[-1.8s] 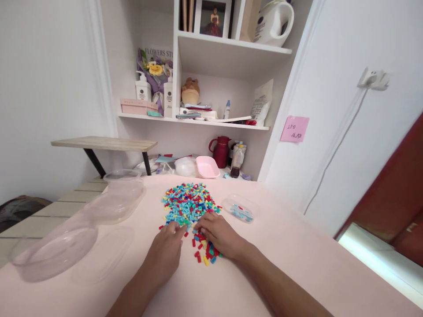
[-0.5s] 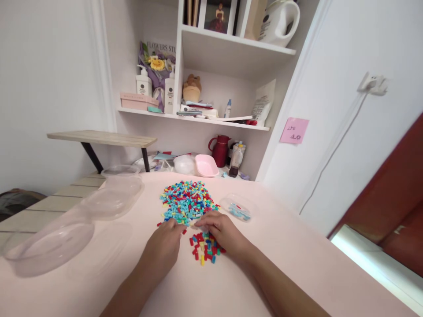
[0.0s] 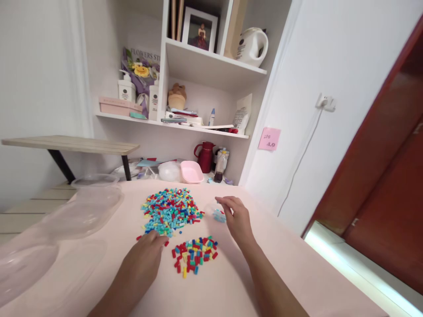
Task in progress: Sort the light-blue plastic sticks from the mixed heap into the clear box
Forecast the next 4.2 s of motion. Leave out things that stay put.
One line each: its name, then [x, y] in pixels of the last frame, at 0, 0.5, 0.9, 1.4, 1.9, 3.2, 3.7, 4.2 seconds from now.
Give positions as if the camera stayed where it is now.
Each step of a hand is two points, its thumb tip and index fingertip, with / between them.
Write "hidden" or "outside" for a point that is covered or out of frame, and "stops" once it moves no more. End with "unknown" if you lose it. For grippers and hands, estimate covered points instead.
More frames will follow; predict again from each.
light-blue plastic stick: hidden hidden hidden hidden hidden [177, 240] [183, 235] [203, 212]
left hand: [160, 246]/[169, 247] [156, 243]/[165, 239] [155, 245]/[163, 239] [156, 245]/[165, 247] [157, 250]/[166, 247] [157, 252]/[167, 248] [156, 252]/[167, 247] [157, 248]/[167, 243]
right hand: [224, 204]/[215, 200] [222, 207]/[215, 201] [191, 230]/[180, 226] [180, 241]/[172, 238] [182, 240]/[171, 233] [179, 244]/[175, 240] [182, 239]/[183, 237] [202, 212]/[198, 216]

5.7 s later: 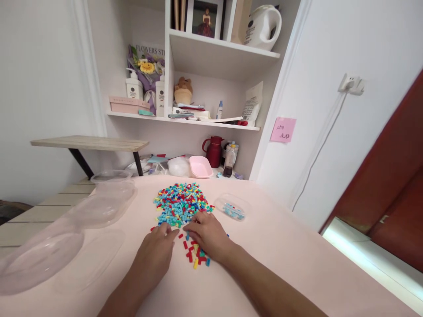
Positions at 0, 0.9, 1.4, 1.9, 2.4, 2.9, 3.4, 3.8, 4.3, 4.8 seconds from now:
right hand: [190, 233]/[183, 231] [239, 195]/[238, 188] [213, 211]/[206, 210] [208, 233]/[203, 235] [203, 236]/[201, 235] [206, 228]/[205, 232] [205, 235]/[203, 236] [204, 235]/[205, 237] [207, 233]/[206, 235] [208, 226]/[207, 230]

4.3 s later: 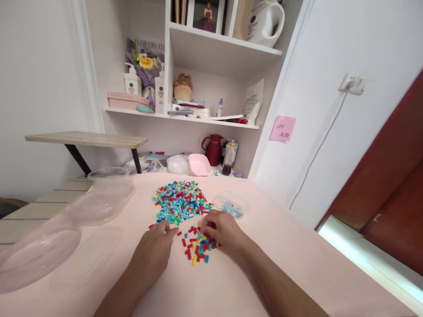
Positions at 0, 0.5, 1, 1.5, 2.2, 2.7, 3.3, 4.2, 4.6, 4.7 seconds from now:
right hand: [206, 230]/[204, 233] [206, 223]/[206, 228] [202, 234]/[195, 232] [203, 227]/[203, 228] [240, 192]/[238, 189] [209, 215]/[202, 217] [200, 229]/[194, 232] [189, 228]/[188, 227] [193, 230]/[187, 227] [194, 228]/[187, 228]

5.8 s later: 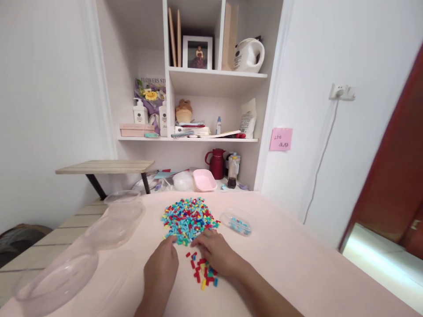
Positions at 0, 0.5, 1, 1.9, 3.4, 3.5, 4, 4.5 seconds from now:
light-blue plastic stick: hidden hidden hidden [201, 239] [236, 209] [243, 209] hidden hidden
left hand: [169, 248]/[176, 239] [174, 250]/[182, 247] [170, 248]/[176, 237] [177, 255]/[191, 250] [172, 247]/[182, 244] [170, 246]/[178, 242] [168, 248]/[174, 239] [177, 253]/[188, 243]
right hand: [204, 248]/[193, 247] [204, 254]/[195, 253] [207, 242]/[195, 244] [208, 242]/[199, 241] [238, 211]/[234, 210] [246, 210]/[242, 208] [218, 225]/[214, 226] [207, 243]/[197, 233]

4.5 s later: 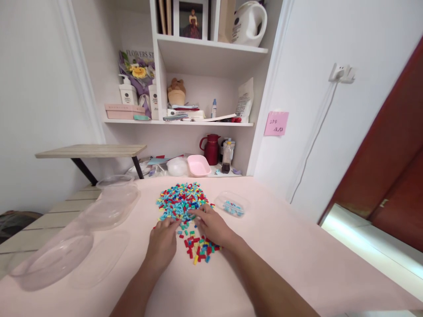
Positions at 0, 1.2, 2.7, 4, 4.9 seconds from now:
left hand: [170, 232]/[181, 223] [175, 233]/[179, 227] [176, 233]/[179, 231] [176, 232]/[178, 235] [176, 231]/[179, 236]
right hand: [199, 222]/[189, 213] [192, 229]/[185, 227] [222, 197]/[218, 195] [198, 225]/[190, 225] [199, 226]/[194, 225]

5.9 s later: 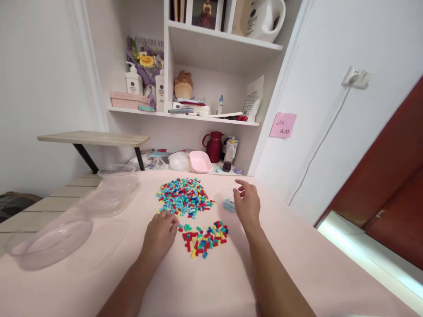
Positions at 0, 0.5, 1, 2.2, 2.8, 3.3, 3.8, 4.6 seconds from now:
light-blue plastic stick: hidden hidden [180, 221] [222, 190] hidden hidden hidden hidden
light-blue plastic stick: hidden hidden hidden hidden hidden [193, 218] [208, 201] hidden
left hand: [175, 223]/[178, 229] [164, 220]/[173, 225] [167, 222]/[176, 226] stops
right hand: [236, 190]/[234, 183] [189, 229]/[177, 229] [187, 221]/[180, 221] [223, 192]/[220, 191] [205, 209]/[199, 209] [199, 221]/[195, 220] [211, 203]/[207, 203] [203, 211]/[196, 210]

